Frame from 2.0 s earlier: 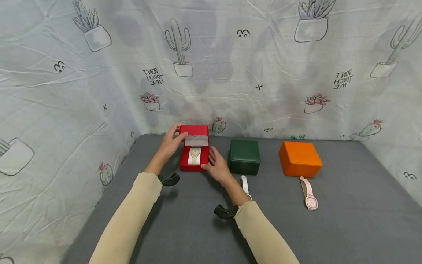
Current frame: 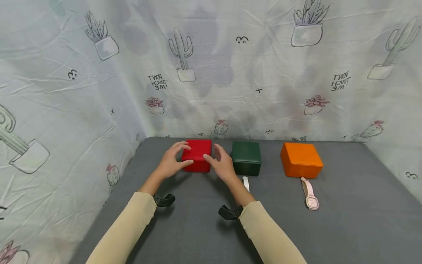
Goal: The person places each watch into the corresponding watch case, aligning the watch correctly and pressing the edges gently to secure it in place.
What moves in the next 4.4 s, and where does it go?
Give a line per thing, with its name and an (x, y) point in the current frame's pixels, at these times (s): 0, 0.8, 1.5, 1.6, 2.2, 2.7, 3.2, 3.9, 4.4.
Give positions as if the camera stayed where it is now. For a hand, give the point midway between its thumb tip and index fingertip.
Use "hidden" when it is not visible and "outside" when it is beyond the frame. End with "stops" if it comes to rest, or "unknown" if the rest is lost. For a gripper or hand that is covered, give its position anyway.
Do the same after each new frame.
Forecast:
left hand: (189, 156) (223, 151) (239, 156) (240, 156) (241, 159) (242, 159) (242, 155) (243, 145) (242, 132)
right hand: (207, 150) (236, 139) (247, 151) (247, 152) (248, 156) (252, 156) stops

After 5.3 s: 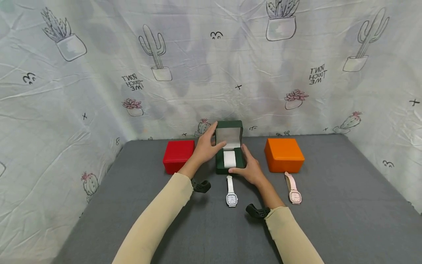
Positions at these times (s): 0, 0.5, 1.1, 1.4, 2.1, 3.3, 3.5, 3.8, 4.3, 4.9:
white watch cushion: (229, 159) (229, 159) (229, 161) (234, 151) (233, 149) (226, 156) stops
left hand: (220, 132) (218, 144) (225, 157) (230, 151) (231, 149) (223, 156) stops

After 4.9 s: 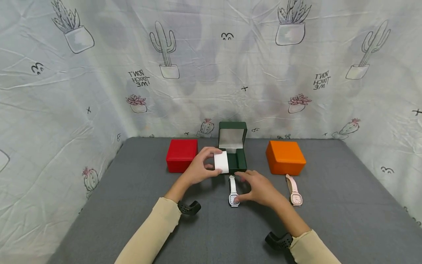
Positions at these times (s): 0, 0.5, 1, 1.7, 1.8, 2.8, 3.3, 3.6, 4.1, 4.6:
white wristwatch: (233, 195) (232, 196) (232, 199) (237, 187) (239, 186) (245, 177) (245, 176) (242, 171) stops
white watch cushion: (222, 162) (222, 163) (221, 162) (225, 164) (227, 165) (233, 167) (235, 171) (234, 170) (234, 171) (238, 171)
left hand: (219, 162) (220, 162) (219, 162) (223, 164) (225, 165) (233, 170) (238, 175) (236, 172) (237, 175) (235, 171)
right hand: (232, 188) (228, 193) (227, 195) (237, 179) (239, 177) (244, 167) (242, 166) stops

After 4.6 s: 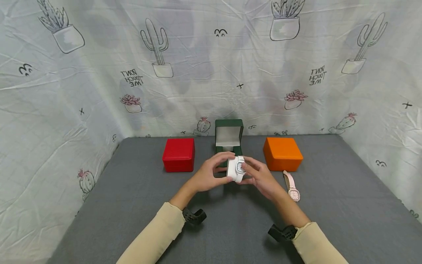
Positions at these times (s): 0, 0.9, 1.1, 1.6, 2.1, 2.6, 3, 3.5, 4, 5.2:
white wristwatch: (240, 168) (239, 171) (239, 171) (233, 164) (231, 155) stops
white watch cushion: (235, 169) (237, 171) (237, 172) (232, 165) (230, 158) (231, 157) (231, 158) stops
left hand: (232, 169) (234, 171) (234, 172) (229, 164) (227, 157) (228, 156) (228, 157) (228, 156) (219, 144) (218, 126)

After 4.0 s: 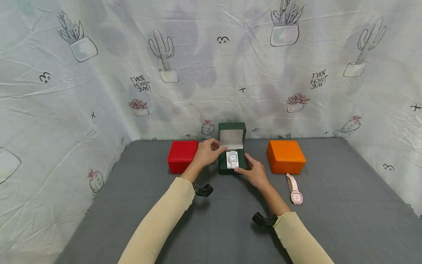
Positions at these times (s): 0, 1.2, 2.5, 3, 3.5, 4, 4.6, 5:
left hand: (222, 146) (221, 128) (228, 149) (228, 157) (228, 160) (228, 160) (243, 154) (256, 156)
right hand: (239, 161) (239, 160) (242, 154) (242, 153) (241, 155) (241, 155) (253, 150) (273, 149)

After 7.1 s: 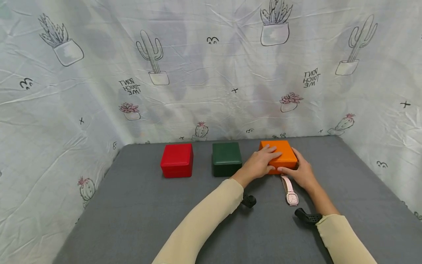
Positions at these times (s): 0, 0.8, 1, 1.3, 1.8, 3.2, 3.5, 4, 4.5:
left hand: (278, 162) (279, 153) (278, 148) (276, 140) (270, 129) (278, 158) (278, 159) (279, 155) (281, 154)

